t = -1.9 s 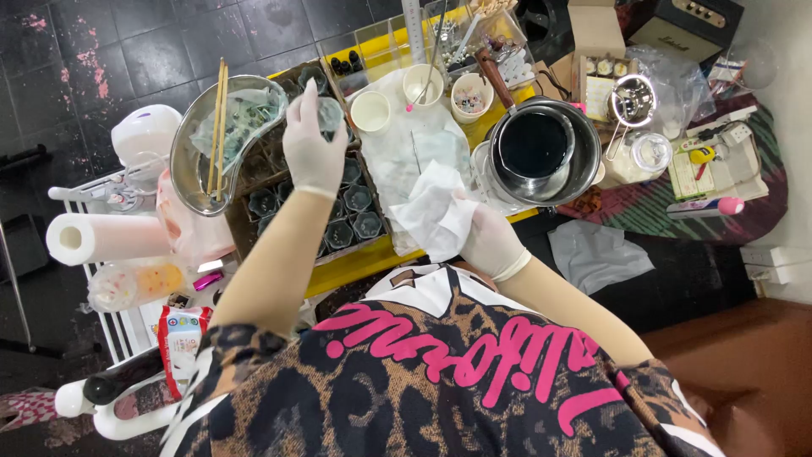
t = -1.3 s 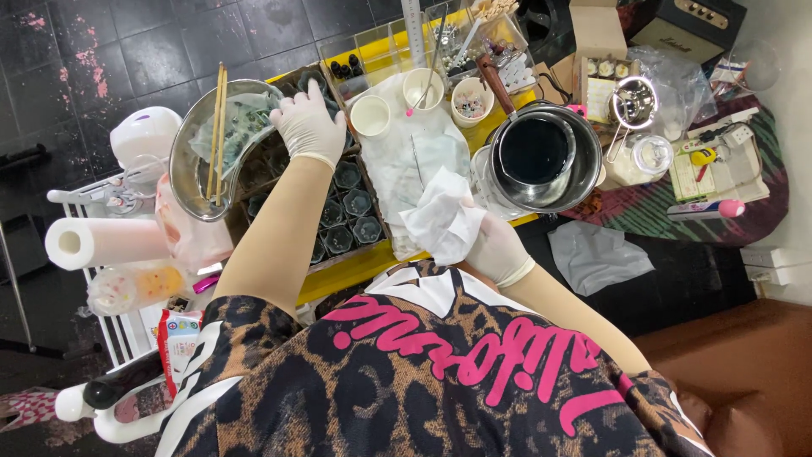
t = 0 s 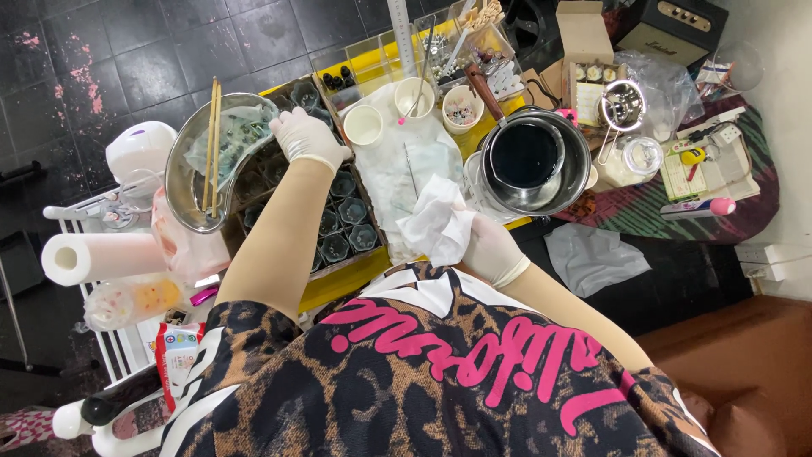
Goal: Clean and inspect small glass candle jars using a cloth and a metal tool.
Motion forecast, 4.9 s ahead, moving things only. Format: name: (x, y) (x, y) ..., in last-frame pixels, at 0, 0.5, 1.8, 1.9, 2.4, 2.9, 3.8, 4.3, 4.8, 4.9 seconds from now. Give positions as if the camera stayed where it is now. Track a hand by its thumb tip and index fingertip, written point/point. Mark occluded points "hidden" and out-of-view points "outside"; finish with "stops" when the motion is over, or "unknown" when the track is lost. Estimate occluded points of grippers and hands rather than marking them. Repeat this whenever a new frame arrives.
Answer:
white wiping cloth: (436, 222) (430, 205) (436, 225) (429, 230) (448, 201) (409, 234) (483, 243) (476, 165) (465, 180) (463, 183)
small hexagonal glass jar: hidden (351, 178) (447, 211) (448, 219) (435, 209) (430, 225) (413, 239) (404, 226) stops
left hand: (350, 155)/(314, 135) (363, 190)/(353, 177) (458, 241)/(438, 191) (457, 246)/(438, 198) (451, 240)/(423, 192) (438, 253)/(423, 194) (421, 270)/(417, 220) (406, 257)/(411, 187) (402, 243)/(399, 174) (400, 242)/(397, 173)
right hand: (458, 208)/(434, 207) (457, 175)/(425, 169) (474, 181)/(450, 186) (466, 180)/(450, 189) (506, 204)/(429, 183) (473, 236)/(433, 191) (480, 234)/(444, 215) (477, 168)/(464, 162) (455, 183)/(445, 174) (453, 189)/(450, 189)

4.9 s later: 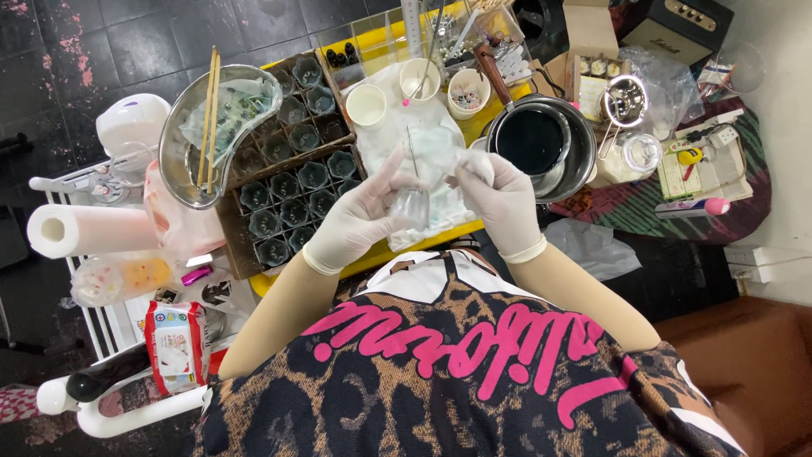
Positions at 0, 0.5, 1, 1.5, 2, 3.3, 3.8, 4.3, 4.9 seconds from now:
white wiping cloth: (473, 166) (461, 171) (431, 179) (431, 234) (440, 196) (466, 193) (434, 186) (432, 203) (442, 212)
small hexagonal glass jar: (410, 206) (405, 205) (411, 199) (406, 209) (394, 187) (425, 199) (417, 206) (421, 215) (420, 213)
left hand: (407, 223)/(407, 152) (404, 230)/(419, 165) (429, 214)/(419, 171) (412, 226)/(429, 191) (385, 208)/(395, 157) (440, 223)/(426, 169) (425, 226)/(417, 181) (427, 240)/(432, 193) (417, 226)/(413, 207)
right hand: (463, 171)/(460, 172) (452, 176)/(447, 177) (426, 194)/(404, 174) (435, 241)/(407, 218) (445, 200)/(428, 183) (445, 187)/(436, 178) (461, 147)/(403, 154) (435, 187)/(422, 173) (464, 178)/(421, 173)

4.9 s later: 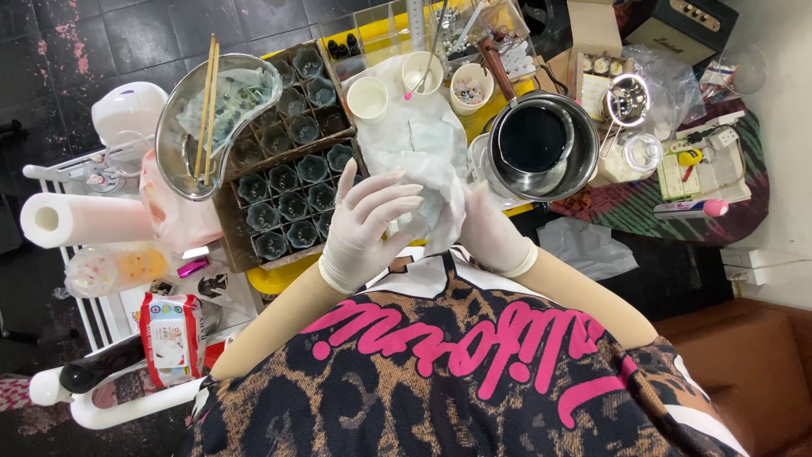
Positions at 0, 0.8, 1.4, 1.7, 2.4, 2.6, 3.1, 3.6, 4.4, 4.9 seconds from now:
white wiping cloth: (444, 209) (445, 198) (440, 185) (460, 177) (451, 186) (446, 189) (444, 192) (443, 192) (439, 180) (453, 187)
small hexagonal glass jar: (421, 209) (414, 212) (422, 210) (347, 152) (339, 115) stops
small hexagonal glass jar: (304, 129) (304, 129) (304, 129) (304, 129) hidden hidden hidden hidden (390, 173) (408, 171)
left hand: (419, 223)/(415, 203) (419, 221)/(410, 199) (423, 224)/(417, 206) (362, 161)/(343, 136) (339, 123)/(309, 105) (313, 134)/(281, 121) (326, 136)/(299, 127) (325, 136)/(298, 128) (376, 178)/(395, 162) (389, 178)/(410, 159)
right hand: (467, 176)/(423, 169) (440, 191)/(427, 175) (450, 162)/(432, 171) (477, 154)/(441, 154) (467, 167)/(435, 164) (462, 169)/(429, 169) (459, 176)/(428, 173) (456, 179)/(425, 177) (458, 165)/(417, 157) (473, 181)/(444, 170)

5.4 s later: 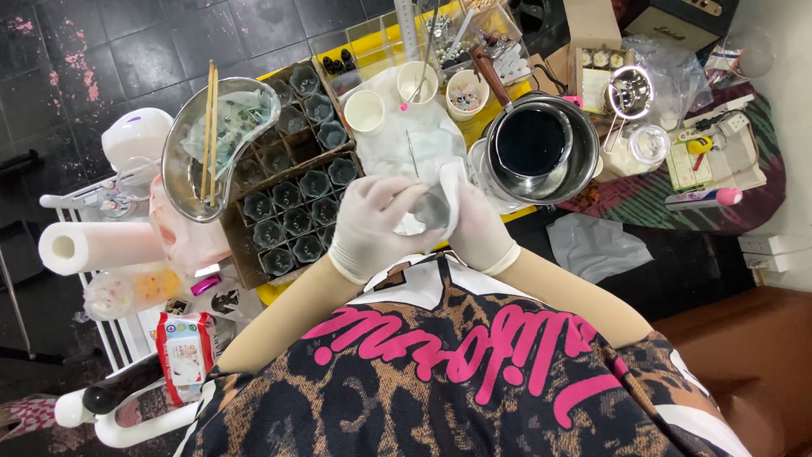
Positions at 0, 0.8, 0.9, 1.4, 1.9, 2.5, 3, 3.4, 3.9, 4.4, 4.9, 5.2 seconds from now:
white wiping cloth: (450, 193) (445, 219) (449, 225) (478, 174) (440, 227) (455, 188) (434, 202) (450, 198) (446, 183) (453, 190) (434, 195) (433, 191)
small hexagonal glass jar: (428, 209) (415, 213) (417, 217) (419, 223) (410, 227) (436, 220) (408, 196) (404, 199) (427, 214) (430, 214) (432, 225) (430, 224)
left hand: (437, 226)/(425, 189) (401, 211)/(422, 201) (405, 215)/(425, 208) (400, 216)/(424, 216) (393, 203)/(434, 209) (425, 229)/(438, 213) (417, 211)/(395, 177) (412, 214)/(390, 178) (436, 243)/(410, 188) (443, 236)/(425, 196) (448, 242)/(432, 206) (437, 246)/(425, 203)
right hand: (432, 212)/(428, 186) (429, 226)/(425, 198) (432, 220)/(428, 208) (486, 158)/(444, 157) (422, 236)/(406, 207) (457, 177)/(434, 182) (435, 195)/(413, 198) (449, 191)/(430, 184) (450, 175)/(419, 186) (476, 166)/(426, 159) (429, 186)/(395, 181) (421, 225)/(411, 191)

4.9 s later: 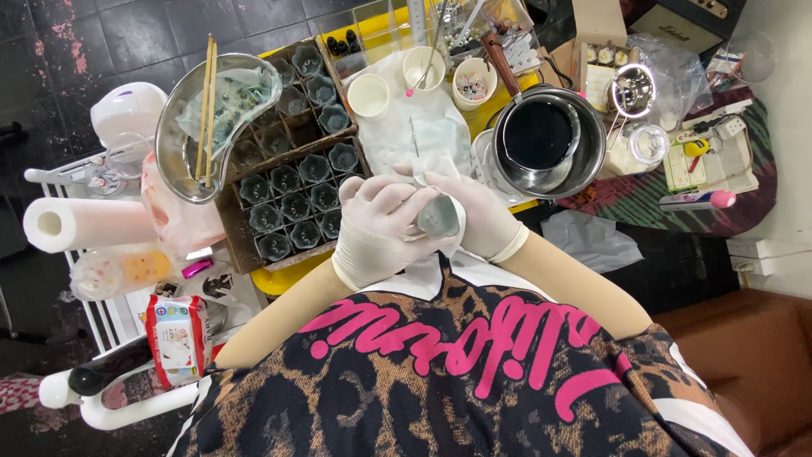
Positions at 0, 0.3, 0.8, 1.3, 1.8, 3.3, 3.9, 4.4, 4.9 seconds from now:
white wiping cloth: (439, 184) (438, 181) (424, 175) (423, 213) (441, 177) (438, 195) (442, 196) (441, 166) (444, 176)
small hexagonal glass jar: (436, 215) (434, 214) (434, 210) (443, 210) (340, 136) (301, 129) stops
small hexagonal glass jar: (275, 141) (275, 141) (275, 141) (275, 141) hidden hidden hidden (348, 167) (405, 179)
left hand: (451, 232)/(437, 195) (441, 236)/(431, 191) (438, 235)/(434, 191) (454, 230)/(441, 193) (361, 152)/(330, 124) (287, 150)/(262, 151) (286, 150)/(257, 152) (328, 161)/(351, 155) (388, 176)/(400, 165)
right hand: (435, 175)/(400, 169) (425, 214)/(415, 179) (455, 163)/(417, 173) (471, 154)/(431, 191) (441, 203)/(438, 176) (436, 212)/(423, 197) (441, 215)/(429, 201) (441, 196)/(429, 178) (440, 193)/(424, 156)

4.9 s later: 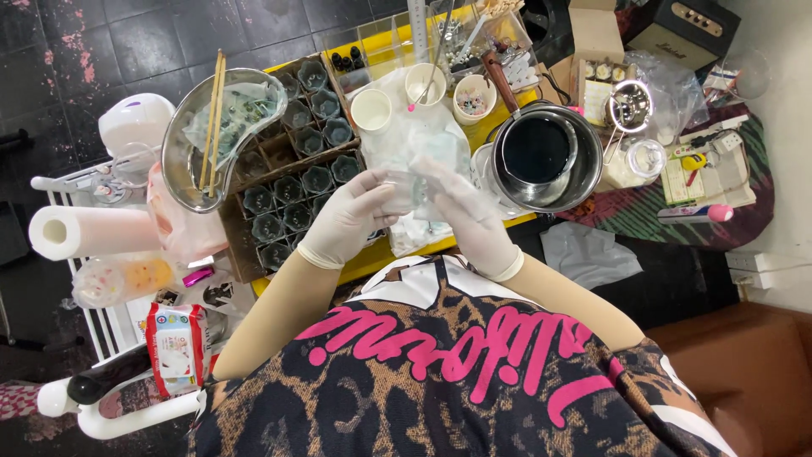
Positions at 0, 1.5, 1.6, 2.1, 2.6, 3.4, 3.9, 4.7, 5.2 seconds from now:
white wiping cloth: (441, 188) (641, 217) (633, 213) (630, 206) (601, 209) (633, 209) (632, 215) (618, 209) (615, 205)
small hexagonal glass jar: (401, 192) (658, 185) (648, 183) (647, 174) (614, 184) (660, 188) (656, 190) (642, 186) (623, 182)
left hand: (387, 187)/(399, 176) (505, 129)/(520, 79) (504, 131)/(518, 77) (493, 132)/(519, 86) (454, 112)/(474, 94) (498, 128)/(507, 103) (498, 125)/(510, 96) (491, 138)/(506, 87) (482, 99)/(498, 85)
right hand: (438, 205)/(422, 169) (664, 216)/(655, 169) (654, 216)/(646, 173) (652, 207)/(646, 159) (634, 210)/(613, 159) (665, 212)/(632, 156) (668, 218)/(636, 170) (653, 213)/(619, 158) (635, 206)/(612, 155)

